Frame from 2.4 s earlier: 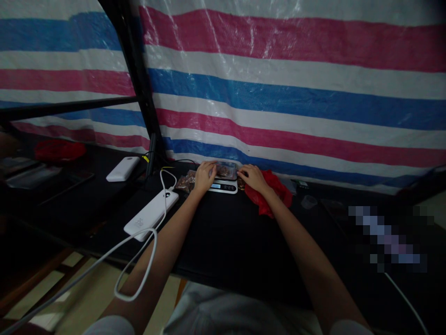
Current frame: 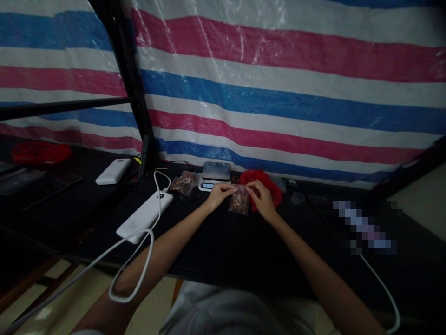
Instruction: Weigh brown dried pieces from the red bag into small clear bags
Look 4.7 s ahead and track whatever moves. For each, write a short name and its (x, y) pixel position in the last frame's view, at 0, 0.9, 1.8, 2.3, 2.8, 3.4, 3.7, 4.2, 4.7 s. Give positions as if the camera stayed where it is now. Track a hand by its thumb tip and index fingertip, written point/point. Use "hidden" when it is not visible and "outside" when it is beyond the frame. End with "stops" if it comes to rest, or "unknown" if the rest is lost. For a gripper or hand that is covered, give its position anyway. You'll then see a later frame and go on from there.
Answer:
small clear bag full of brown pieces: (239, 200) (236, 196) (238, 199) (240, 203) (240, 205) (240, 209) (240, 210) (238, 206) (188, 165)
left hand: (238, 190)/(237, 191) (231, 182)/(231, 186) (234, 184)/(234, 187) (238, 189)/(240, 192) (238, 190)/(239, 195) (241, 194)/(239, 198) (242, 195)/(240, 198) (238, 191)/(237, 197) (189, 161)/(191, 153)
right hand: (247, 189)/(245, 188) (249, 187)/(246, 188) (248, 189)/(246, 193) (245, 192)/(242, 194) (244, 193)/(243, 196) (242, 195)/(241, 199) (242, 196)/(241, 199) (242, 194)/(242, 199) (270, 180)/(266, 181)

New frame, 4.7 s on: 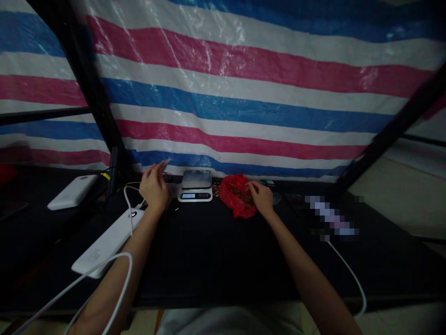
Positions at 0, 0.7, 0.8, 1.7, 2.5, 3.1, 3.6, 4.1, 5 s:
small clear bag full of brown pieces: (161, 177) (152, 198) stops
small clear zip bag: hidden hidden hidden (266, 188) (214, 185) (214, 197) (216, 193) (225, 193) (210, 192)
left hand: (164, 172)/(165, 164) (197, 189)/(200, 186) (207, 197)/(210, 194) (214, 204)/(218, 201) (219, 197)/(226, 203) (221, 206)/(221, 213) (218, 204)/(217, 208) (218, 201)/(214, 203) (218, 206)/(217, 208)
right hand: (248, 184)/(245, 186) (263, 186)/(258, 180) (265, 188)/(260, 183) (269, 184)/(268, 185) (225, 203)/(220, 198) (223, 204)/(219, 203) stops

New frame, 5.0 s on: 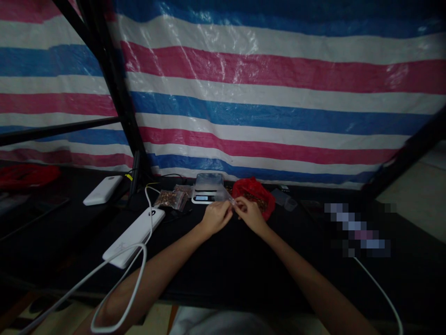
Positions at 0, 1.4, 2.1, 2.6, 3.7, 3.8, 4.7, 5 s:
small clear zip bag: (223, 195) (207, 203) (217, 180) (220, 177) (215, 180) (215, 180) (216, 176) (211, 176)
left hand: (230, 209)/(229, 211) (192, 186)/(199, 185) (223, 186)/(222, 172) (224, 181)/(223, 171) (219, 182)/(217, 171) (219, 182)/(217, 171) (222, 179)/(223, 169) (220, 176)/(221, 168)
right hand: (235, 206)/(234, 205) (217, 202)/(218, 197) (224, 180)/(221, 181) (231, 181)/(229, 177) (229, 194)/(226, 191) (229, 193)/(226, 192) (227, 174)/(223, 175) (219, 170)/(213, 171)

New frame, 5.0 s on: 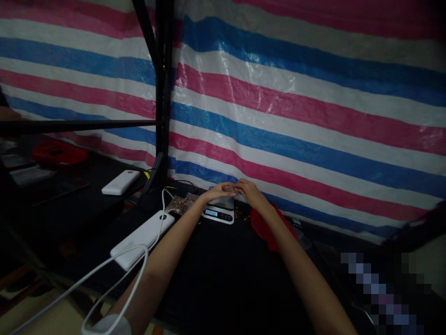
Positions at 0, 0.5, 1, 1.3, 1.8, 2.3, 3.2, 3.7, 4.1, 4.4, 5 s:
left hand: (235, 195)/(237, 187) (235, 187)/(236, 181) (233, 184)/(235, 181) (231, 184)/(235, 180) (231, 185)/(230, 181) (232, 191)/(231, 186) (233, 193)/(232, 188) (234, 197)/(235, 190) stops
right hand: (236, 189)/(229, 189) (233, 184)/(229, 182) (233, 182)/(229, 179) (243, 180)/(239, 178) (248, 221)/(245, 216) (246, 221)/(243, 221) (250, 221)/(246, 221) (246, 206)/(245, 205) (237, 190)/(234, 190) (250, 207)/(246, 206) (247, 220)/(246, 221)

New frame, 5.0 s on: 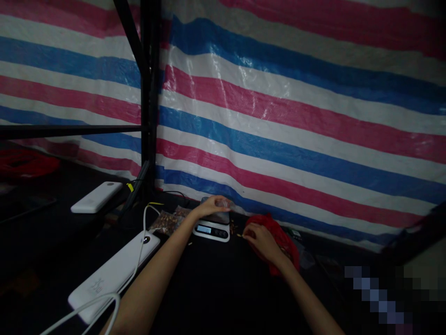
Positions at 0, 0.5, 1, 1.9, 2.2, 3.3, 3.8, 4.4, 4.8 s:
bunch of brown dried pieces: (236, 229) (236, 229) (236, 229) (236, 225) (236, 227) (233, 203) (225, 219) (217, 215) (217, 215)
right hand: (244, 236)/(243, 236) (240, 235)/(239, 235) (234, 202)/(234, 202) (231, 233)/(229, 219) (231, 230)/(230, 228) (229, 202)/(226, 203) (234, 199)/(230, 198) (248, 244)/(247, 240) (237, 241)/(236, 239)

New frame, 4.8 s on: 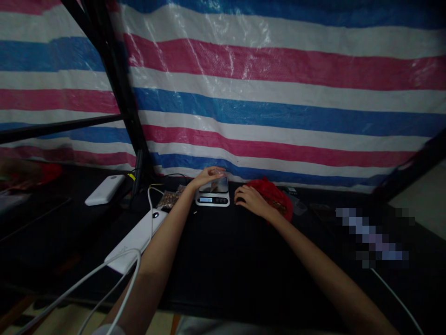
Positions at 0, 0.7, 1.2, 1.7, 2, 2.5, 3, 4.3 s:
left hand: (223, 176)/(225, 170) (225, 178)/(226, 174) (232, 184)/(234, 182) (230, 181)/(232, 178) (226, 178)/(229, 174) (226, 179)/(229, 176) (227, 180)/(230, 174) (222, 170)/(225, 171)
right hand: (236, 204)/(235, 203) (234, 204)/(231, 206) (231, 176)/(230, 175) (236, 173)/(231, 173) (237, 198)/(235, 193) (237, 198)/(235, 198) (236, 194)/(235, 195) (233, 202)/(230, 195)

